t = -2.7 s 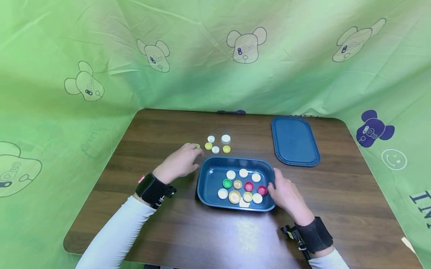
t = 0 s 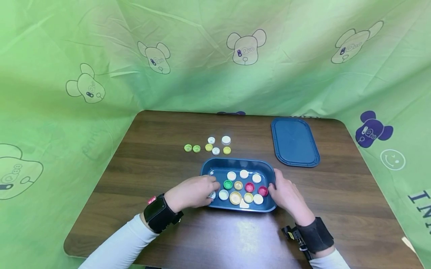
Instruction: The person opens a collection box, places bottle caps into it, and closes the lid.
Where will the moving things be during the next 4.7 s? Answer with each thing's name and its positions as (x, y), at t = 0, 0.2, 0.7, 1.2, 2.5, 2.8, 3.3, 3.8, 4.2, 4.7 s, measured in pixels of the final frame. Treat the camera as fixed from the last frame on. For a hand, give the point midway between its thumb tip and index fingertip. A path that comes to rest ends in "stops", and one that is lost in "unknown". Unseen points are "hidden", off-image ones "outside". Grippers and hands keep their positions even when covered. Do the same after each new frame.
light green bottle cap: (188, 148) (188, 148) (188, 148) hidden (199, 150) (208, 161) (210, 181) (213, 184) (214, 185) (216, 189)
left hand: (216, 199) (217, 200) (216, 186) (195, 154) (198, 152) (209, 164) (213, 186) (215, 190) (217, 191) (211, 174)

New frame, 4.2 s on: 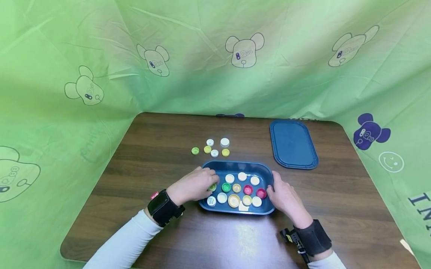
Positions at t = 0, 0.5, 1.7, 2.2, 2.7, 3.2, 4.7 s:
light green bottle cap: (195, 150) (195, 150) (195, 150) (201, 155) (215, 176) (218, 178) (217, 180)
left hand: (215, 194) (210, 176) (195, 152) (203, 158) (217, 179) (220, 181) (204, 151)

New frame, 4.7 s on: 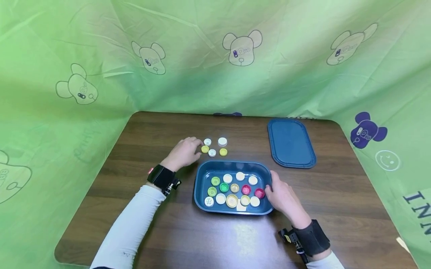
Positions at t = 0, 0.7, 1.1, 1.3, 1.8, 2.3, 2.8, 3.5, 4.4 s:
yellow bottle cap: (205, 149) (205, 149) (202, 148) (201, 151) (206, 171) (206, 176) (212, 174) stops
left hand: (201, 151) (207, 152) (204, 150) (204, 154) (209, 175) (209, 181) (211, 170) (214, 156) (212, 155)

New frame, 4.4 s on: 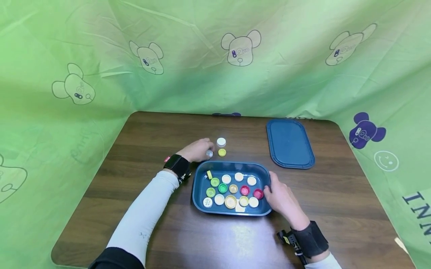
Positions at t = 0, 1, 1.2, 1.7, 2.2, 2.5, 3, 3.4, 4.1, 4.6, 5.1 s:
white bottle cap with printed markings: (209, 153) (203, 175) (205, 179) (205, 184) stops
white bottle cap with printed markings: (206, 142) (206, 142) (206, 142) (206, 142) (206, 142) (206, 143) (206, 142) (207, 142) (204, 154) (201, 182) (205, 192)
left hand: (211, 155) (207, 179) (207, 180) (205, 170) (205, 152) (205, 147) (206, 143) (207, 144) (207, 157) (204, 186) (209, 196)

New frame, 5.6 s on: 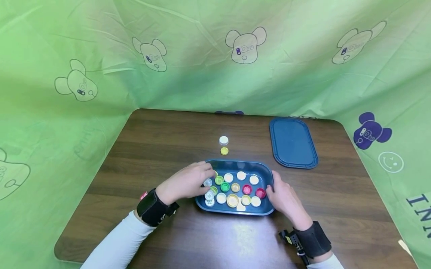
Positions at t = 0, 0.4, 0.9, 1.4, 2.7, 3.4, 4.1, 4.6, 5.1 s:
yellow bottle cap: (224, 151) (224, 151) (224, 151) (224, 151) (224, 147) (224, 191) (221, 199) stops
left hand: (213, 185) (218, 158) (222, 150) (225, 152) (225, 151) (229, 196) (226, 178) (217, 145) (218, 139)

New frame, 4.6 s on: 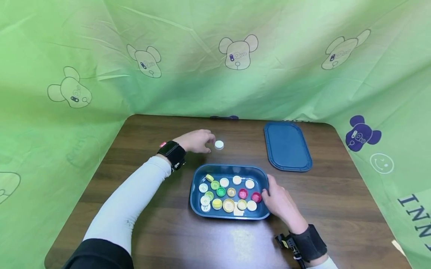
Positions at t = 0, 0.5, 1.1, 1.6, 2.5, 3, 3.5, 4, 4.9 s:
plain white bottle cap: (219, 144) (219, 144) (220, 144) (220, 143) (219, 186) (222, 193) stops
left hand: (212, 149) (213, 143) (221, 146) (221, 145) (223, 190) (224, 194) (220, 187) (209, 175) (197, 182)

